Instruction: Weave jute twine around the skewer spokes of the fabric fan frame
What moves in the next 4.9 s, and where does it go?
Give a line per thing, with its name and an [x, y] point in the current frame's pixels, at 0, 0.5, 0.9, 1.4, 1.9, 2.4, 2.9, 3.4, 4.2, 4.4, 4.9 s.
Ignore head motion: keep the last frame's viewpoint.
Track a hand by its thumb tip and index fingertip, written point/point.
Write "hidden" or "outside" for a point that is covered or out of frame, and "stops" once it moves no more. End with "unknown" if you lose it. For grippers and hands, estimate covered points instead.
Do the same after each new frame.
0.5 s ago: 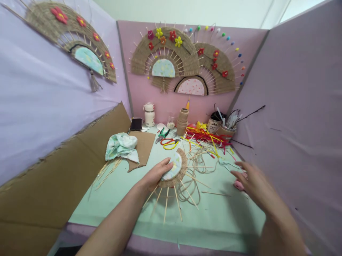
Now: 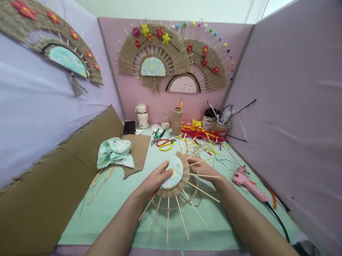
fabric fan frame with skewer spokes: [174, 174] [174, 176] [174, 177] [178, 183] [174, 174] [170, 169] [172, 171] [174, 174] stops
left hand: [175, 169]/[178, 166] [176, 170]/[179, 166] [177, 172]/[178, 168] [180, 177]/[183, 173] [175, 168]/[176, 163] [173, 162]/[171, 161] [175, 164]/[173, 164] [177, 168]/[176, 168] [178, 172]/[177, 170] stops
right hand: [183, 168]/[179, 165] [195, 155]/[196, 154] [204, 149]/[205, 147] [196, 158]/[195, 158] [194, 162]/[192, 160] [192, 156]/[192, 159] [191, 159]/[191, 162] [191, 159]/[192, 163] [191, 162]/[193, 160] stops

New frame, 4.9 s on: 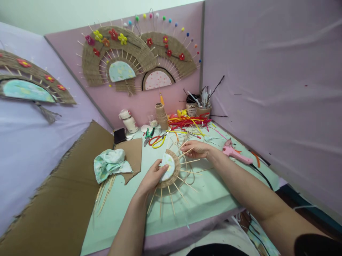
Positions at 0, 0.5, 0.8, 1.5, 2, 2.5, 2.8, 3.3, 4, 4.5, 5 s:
fabric fan frame with skewer spokes: [168, 168] [162, 163] [162, 163] [165, 164] [166, 164] [166, 164] [166, 165] [165, 165] [168, 168] [167, 177] [163, 180]
left hand: [170, 165]/[169, 163] [164, 159]/[162, 159] [163, 159]/[161, 159] [167, 161]/[163, 161] [168, 161]/[164, 161] [168, 161]/[164, 161] [167, 161]/[164, 161] [168, 161]/[164, 161] [170, 164]/[168, 163] [168, 162]/[169, 165] [165, 164]/[164, 166]
right hand: [179, 151]/[182, 149] [182, 142]/[182, 144] [180, 144]/[179, 147] [176, 147]/[179, 151] [177, 149]/[180, 152] [178, 149]/[180, 152] [178, 149]/[180, 152] [177, 148]/[180, 152] [176, 148]/[181, 153] [175, 153]/[180, 158] [179, 139]/[173, 149]

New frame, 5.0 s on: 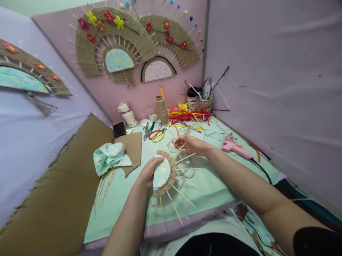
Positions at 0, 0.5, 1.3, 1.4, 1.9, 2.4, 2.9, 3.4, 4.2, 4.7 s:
pink hot glue gun: [235, 148] [235, 148] [231, 145] [231, 144] [212, 135] [189, 147] [188, 149] [186, 149] [215, 138] hidden
left hand: [165, 158]/[164, 160] [164, 156]/[164, 147] [163, 154]/[162, 155] [162, 153]/[161, 155] [167, 156]/[165, 157] [166, 157]/[167, 156] [167, 158]/[167, 157] [166, 158]/[167, 157] [166, 157]/[167, 156] [167, 160]/[169, 149]
right hand: [180, 133]/[174, 143] [181, 132]/[166, 152] [232, 149]/[238, 146] [231, 150]/[237, 148] [213, 140]/[208, 141] [194, 150]/[193, 157] [193, 152]/[193, 159] [192, 152]/[194, 160] [214, 142]/[219, 143] [202, 143]/[201, 137]

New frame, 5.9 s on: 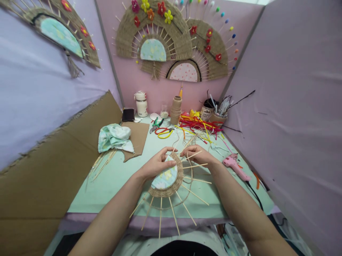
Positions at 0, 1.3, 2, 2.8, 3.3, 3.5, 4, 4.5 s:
fabric fan frame with skewer spokes: [166, 175] [168, 170] [170, 172] [170, 174] [171, 174] [170, 174] [165, 167] [167, 163]
loose jute twine: [188, 158] [187, 156] [187, 157] [188, 158] [188, 158] [188, 157] [188, 152] [189, 148]
left hand: [177, 162]/[177, 151] [173, 155]/[169, 148] [177, 158]/[172, 147] [178, 160]/[175, 147] [178, 160]/[175, 147] [177, 159]/[174, 147] [173, 150]/[170, 145] [165, 139]/[161, 131]
right hand: [183, 153]/[181, 157] [179, 151]/[179, 153] [181, 151]/[180, 154] [182, 153]/[183, 155] [182, 152]/[182, 156] [183, 145]/[182, 154] [194, 135]/[191, 138] [193, 137]/[191, 144]

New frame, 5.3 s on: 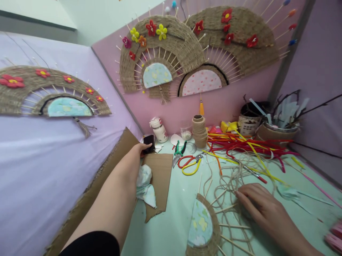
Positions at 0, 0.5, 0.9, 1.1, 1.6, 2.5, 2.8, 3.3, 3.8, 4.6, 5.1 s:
fabric fan frame with skewer spokes: [202, 225] [202, 225] [202, 225] [202, 225] [202, 225] [205, 226] [196, 205] [174, 193] [176, 197] [178, 204] [184, 210]
loose jute twine: [230, 197] [227, 192] [232, 197] [234, 203] [241, 218] [241, 218] [241, 218] [233, 220] [227, 215] [224, 206] [222, 211]
right hand: [238, 196]/[237, 199] [237, 196]/[238, 197] [236, 198]/[237, 200] [236, 199]/[236, 202] [228, 255]/[223, 227] [225, 246]/[221, 224] [259, 203]/[256, 198] [222, 155]/[222, 152] [203, 175]/[207, 177] [208, 168]/[207, 169] [201, 182]/[206, 188]

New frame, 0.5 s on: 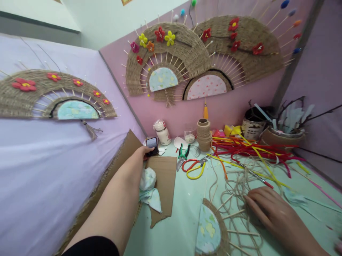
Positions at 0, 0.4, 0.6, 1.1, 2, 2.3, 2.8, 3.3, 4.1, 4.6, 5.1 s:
fabric fan frame with skewer spokes: [210, 230] [210, 230] [210, 230] [209, 230] [213, 232] [203, 210] [180, 197] [182, 201] [185, 209] [191, 215] [185, 206]
loose jute twine: [237, 197] [243, 203] [245, 208] [255, 224] [255, 224] [255, 224] [248, 227] [239, 221] [235, 212] [233, 216] [232, 208]
right hand: [246, 201]/[246, 202] [245, 203]/[246, 205] [245, 204]/[245, 207] outside/[232, 232] [235, 253]/[230, 229] [271, 209]/[267, 204] [233, 161]/[232, 157] [212, 180]/[214, 182] [216, 172]/[214, 173] [210, 187]/[214, 193] [211, 169]/[209, 171]

